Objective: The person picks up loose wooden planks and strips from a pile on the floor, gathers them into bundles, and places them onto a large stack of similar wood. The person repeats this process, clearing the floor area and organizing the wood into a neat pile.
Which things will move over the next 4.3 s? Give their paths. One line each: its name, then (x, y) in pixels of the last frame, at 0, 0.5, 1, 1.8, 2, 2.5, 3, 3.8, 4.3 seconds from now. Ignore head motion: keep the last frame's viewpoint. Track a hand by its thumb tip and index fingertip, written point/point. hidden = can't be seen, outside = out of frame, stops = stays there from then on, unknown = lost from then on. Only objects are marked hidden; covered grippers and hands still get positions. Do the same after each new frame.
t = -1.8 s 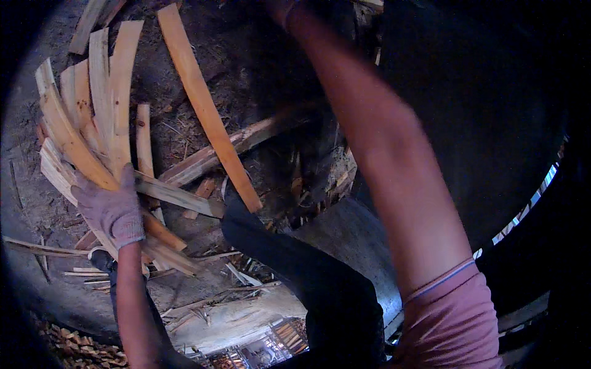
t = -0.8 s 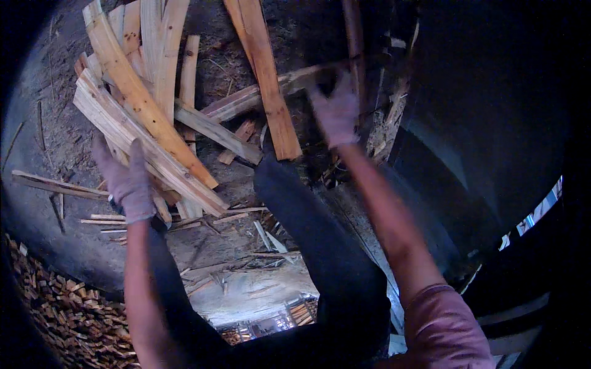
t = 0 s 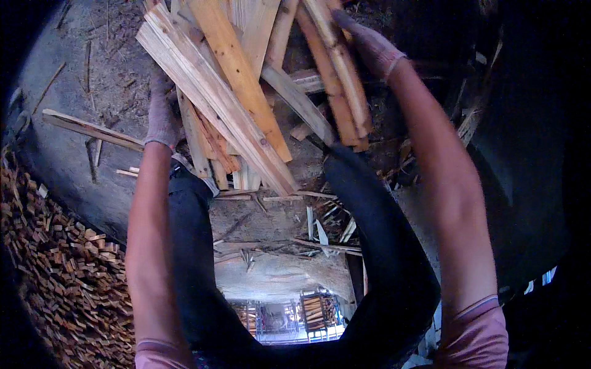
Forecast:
bundle of pale and orange wooden planks: (226, 92) (233, 83) (240, 89) (133, 263) hidden hidden hidden hidden hidden
left hand: (158, 78)/(178, 79) (178, 88)/(197, 86) (207, 82)/(224, 76) (197, 324)/(202, 278) outside/(192, 357) unknown
right hand: (330, 22)/(326, 36) (264, 51)/(261, 59) (255, 61)/(256, 57) (241, 342)/(265, 265) outside unknown

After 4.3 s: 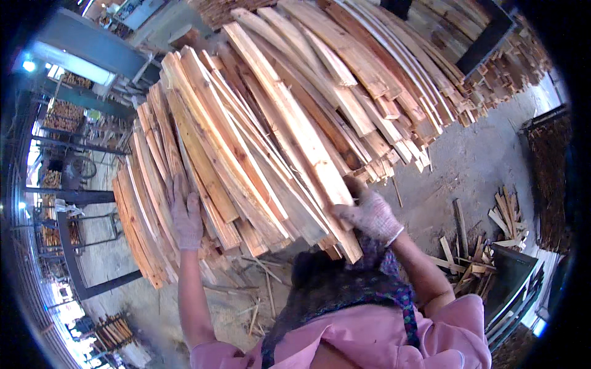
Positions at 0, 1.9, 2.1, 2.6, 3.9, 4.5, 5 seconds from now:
tapered bark-edged plank: (295, 134) (384, 196) (432, 232) (454, 335) hidden hidden hidden
left hand: (192, 193)/(179, 175) (193, 198)/(167, 177) (345, 267)/(365, 246) (385, 236)/(401, 223) (332, 255)/(339, 243) (328, 242)/(324, 234) (345, 249)/(340, 244)
right hand: (337, 204)/(348, 181) (408, 290)/(374, 263) (424, 309)/(396, 289) (405, 367)/(402, 352) (301, 329)/(299, 325) (356, 336)/(350, 335) (411, 329)/(406, 329)

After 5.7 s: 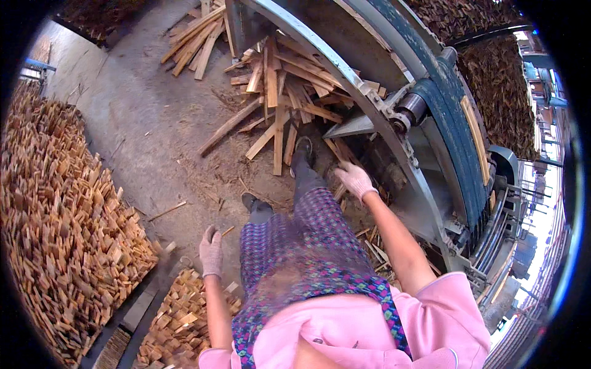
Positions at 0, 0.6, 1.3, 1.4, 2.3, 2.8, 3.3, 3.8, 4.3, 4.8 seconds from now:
narrow wooden strip: hidden (306, 65) (297, 80) (265, 103) (179, 206) (188, 193) stops
bundle of knotty wooden planks: hidden (290, 60) (290, 60) (290, 60) (290, 60) (327, 80) (300, 73) (290, 71) (289, 72) (276, 112)
left hand: (218, 234)/(212, 227) (261, 202)/(252, 194) (266, 169)/(263, 166) (265, 147)/(262, 147) (176, 187)/(175, 192) (303, 106)/(303, 106) (315, 82)/(323, 84) (303, 89)/(310, 93) (294, 96)/(299, 99) (271, 154)/(274, 159)
right hand: (337, 172)/(342, 166) (332, 86)/(337, 79) (317, 102)/(321, 102) (294, 120)/(296, 119) (315, 81)/(327, 76) (352, 73)/(355, 65) (338, 83)/(337, 71) (325, 82)/(327, 80) (306, 93)/(309, 92) (284, 142)/(302, 132)

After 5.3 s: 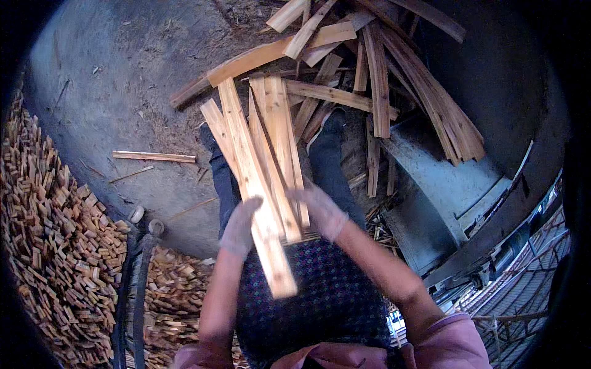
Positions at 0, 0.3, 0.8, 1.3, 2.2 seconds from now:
bundle of knotty wooden planks: (261, 166) (255, 157) (241, 160) (235, 186) (204, 213)
left hand: (259, 205)/(267, 199) (250, 181)/(271, 172) (231, 179)/(255, 167) (235, 210)/(259, 198) (238, 228)/(249, 221)
right hand: (287, 195)/(281, 189) (268, 171)/(297, 148) (256, 155)/(265, 150) (265, 188)/(276, 167) (235, 235)/(246, 204)

